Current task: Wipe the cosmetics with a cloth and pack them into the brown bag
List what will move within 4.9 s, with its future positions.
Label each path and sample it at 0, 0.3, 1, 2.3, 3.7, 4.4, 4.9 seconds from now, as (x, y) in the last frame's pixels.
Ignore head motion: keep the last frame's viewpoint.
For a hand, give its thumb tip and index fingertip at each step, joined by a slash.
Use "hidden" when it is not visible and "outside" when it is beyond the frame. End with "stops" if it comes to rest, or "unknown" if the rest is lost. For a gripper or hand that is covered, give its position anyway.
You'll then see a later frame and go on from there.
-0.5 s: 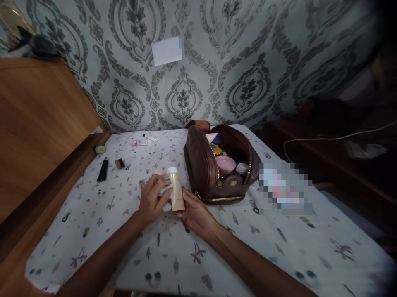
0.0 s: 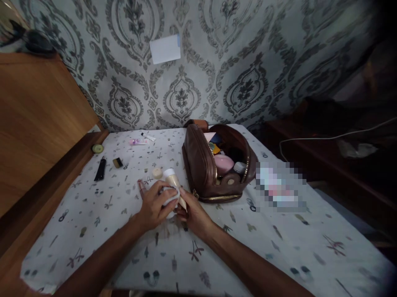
cream-colored tube with white cap: (176, 186) (171, 193) (176, 189) (176, 184) (173, 188) (173, 195) (175, 184)
white wiping cloth: (171, 202) (159, 186) (176, 207) (182, 201) (175, 196) (162, 182) (176, 198)
left hand: (175, 198)/(178, 193) (161, 181)/(164, 177) (180, 208)/(184, 205) (179, 203)/(187, 197) (172, 194)/(180, 191) (160, 179)/(165, 174) (173, 198)/(186, 194)
right hand: (179, 188)/(177, 198) (175, 194)/(172, 200) (181, 190)/(174, 184) (183, 186)/(176, 176) (182, 188)/(176, 180) (179, 193)/(173, 181) (175, 203)/(174, 183)

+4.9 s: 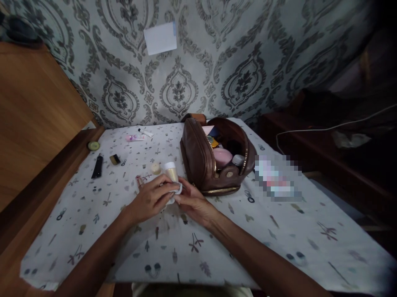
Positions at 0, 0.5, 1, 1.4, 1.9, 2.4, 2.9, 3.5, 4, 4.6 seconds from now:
cream-colored tube with white cap: (174, 178) (172, 192) (171, 192) (165, 194) (162, 202) (160, 200) (173, 193) (160, 189) (158, 200) (157, 200)
white wiping cloth: (176, 192) (167, 181) (169, 180) (157, 184) (164, 184) (156, 186) (173, 187) (141, 170) (154, 173) (138, 170)
left hand: (173, 192)/(185, 187) (162, 181)/(171, 174) (168, 182)/(171, 169) (155, 170)/(160, 166) (168, 180)/(169, 168) (164, 180)/(167, 179) (169, 187)/(178, 180) (139, 163)/(144, 161) (149, 172)/(154, 164) (134, 163)/(139, 162)
right hand: (175, 197)/(173, 177) (164, 210)/(169, 179) (168, 202)/(170, 178) (164, 210)/(172, 177) (172, 192)/(176, 173) (173, 190)/(177, 186) (170, 195)/(173, 186) (168, 197)/(172, 189) (165, 207)/(158, 190) (163, 206)/(158, 201)

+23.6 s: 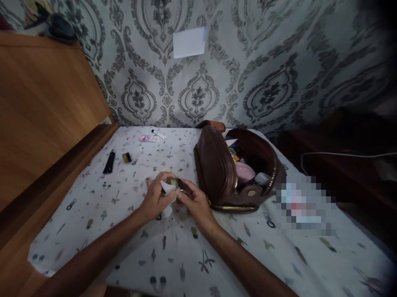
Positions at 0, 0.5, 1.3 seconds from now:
white wiping cloth: (167, 195) (164, 198) (157, 205)
small dark jar with green lid: (176, 185) (167, 200) (168, 202)
right hand: (175, 191)/(175, 180) (166, 211)/(168, 190) (168, 207)/(168, 193)

